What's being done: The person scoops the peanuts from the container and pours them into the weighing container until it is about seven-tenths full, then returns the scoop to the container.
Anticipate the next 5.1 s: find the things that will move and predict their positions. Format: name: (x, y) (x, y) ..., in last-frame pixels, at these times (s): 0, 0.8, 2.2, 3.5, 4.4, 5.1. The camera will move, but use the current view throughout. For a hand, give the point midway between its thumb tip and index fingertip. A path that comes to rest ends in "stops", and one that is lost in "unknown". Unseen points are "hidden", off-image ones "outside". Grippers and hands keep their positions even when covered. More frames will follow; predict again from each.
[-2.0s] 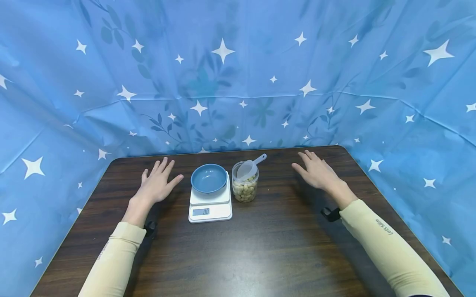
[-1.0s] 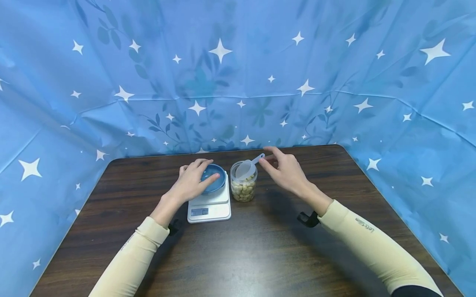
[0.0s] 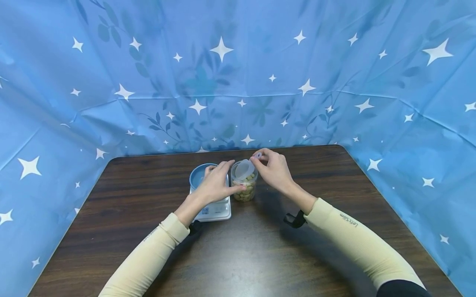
right hand: (255, 158) (256, 150) (249, 152) (252, 150) (253, 151) (257, 148)

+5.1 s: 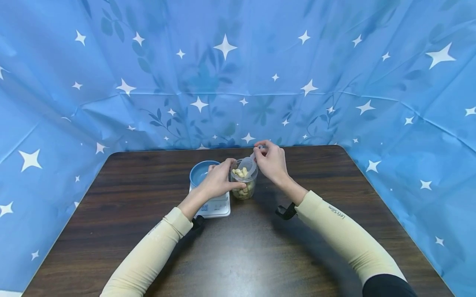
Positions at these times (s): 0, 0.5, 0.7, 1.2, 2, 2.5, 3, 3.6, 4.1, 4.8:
translucent plastic scoop: (247, 166) (248, 164) (248, 163) (248, 166) (250, 162) (251, 161) (250, 161) (252, 159) (254, 157) (250, 152)
left hand: (245, 173) (245, 173) (245, 173) (245, 173) (245, 173) (245, 173) (245, 173) (245, 173) (245, 172) (222, 168)
right hand: (258, 147) (260, 145) (262, 144) (259, 147) (265, 142) (269, 141) (266, 144) (272, 142) (276, 143) (272, 138)

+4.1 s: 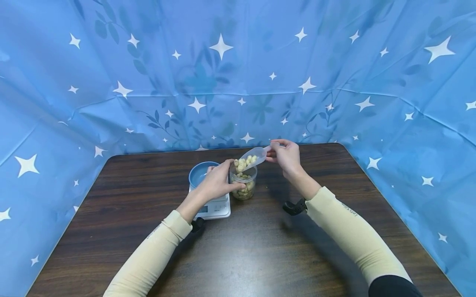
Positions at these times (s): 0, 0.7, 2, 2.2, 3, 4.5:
translucent plastic scoop: (253, 157) (249, 152) (228, 156) (227, 157) (225, 155) (245, 162)
left hand: (244, 172) (220, 169) (207, 178) (207, 178) (207, 178) (242, 174)
right hand: (275, 142) (271, 138) (248, 137) (243, 138) (233, 136) (248, 150)

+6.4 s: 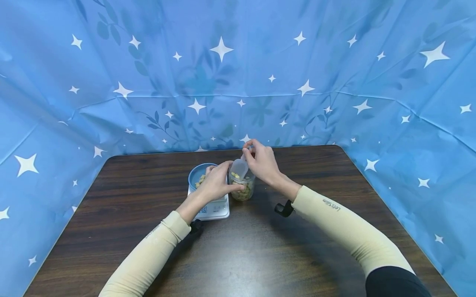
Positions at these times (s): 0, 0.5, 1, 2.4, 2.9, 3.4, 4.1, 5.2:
translucent plastic scoop: (240, 167) (243, 165) (244, 165) (251, 159) (252, 156) (250, 154) (240, 154) (225, 157)
left hand: (243, 174) (244, 175) (243, 175) (243, 174) (241, 174) (221, 174) (206, 177) (206, 178)
right hand: (247, 150) (255, 145) (258, 146) (273, 144) (275, 143) (273, 140) (262, 139) (242, 137)

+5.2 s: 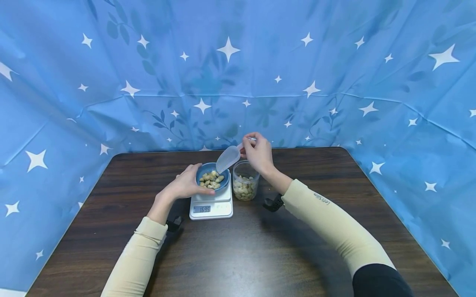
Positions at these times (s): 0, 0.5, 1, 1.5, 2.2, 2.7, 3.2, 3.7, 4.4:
translucent plastic scoop: (230, 157) (234, 155) (247, 151) (253, 155) (249, 164) (247, 167) (247, 167) (244, 170) (248, 162)
left hand: (211, 177) (211, 177) (215, 172) (231, 170) (246, 172) stops
right hand: (247, 137) (252, 135) (266, 131) (270, 134) (253, 146) (246, 153) (245, 151) (244, 153) (257, 141)

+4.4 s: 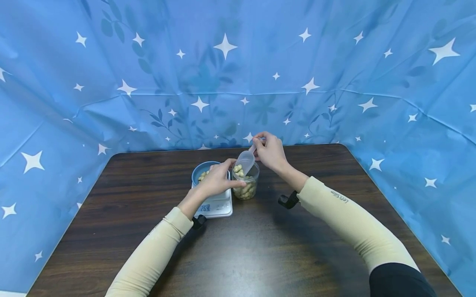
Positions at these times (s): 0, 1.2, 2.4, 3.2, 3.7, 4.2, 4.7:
translucent plastic scoop: (246, 161) (250, 159) (253, 157) (256, 155) (257, 153) (249, 151) (237, 151)
left hand: (246, 172) (245, 171) (246, 170) (244, 171) (223, 167) (209, 174) (209, 177)
right hand: (256, 140) (268, 139) (273, 138) (277, 139) (279, 138) (271, 135) (255, 132)

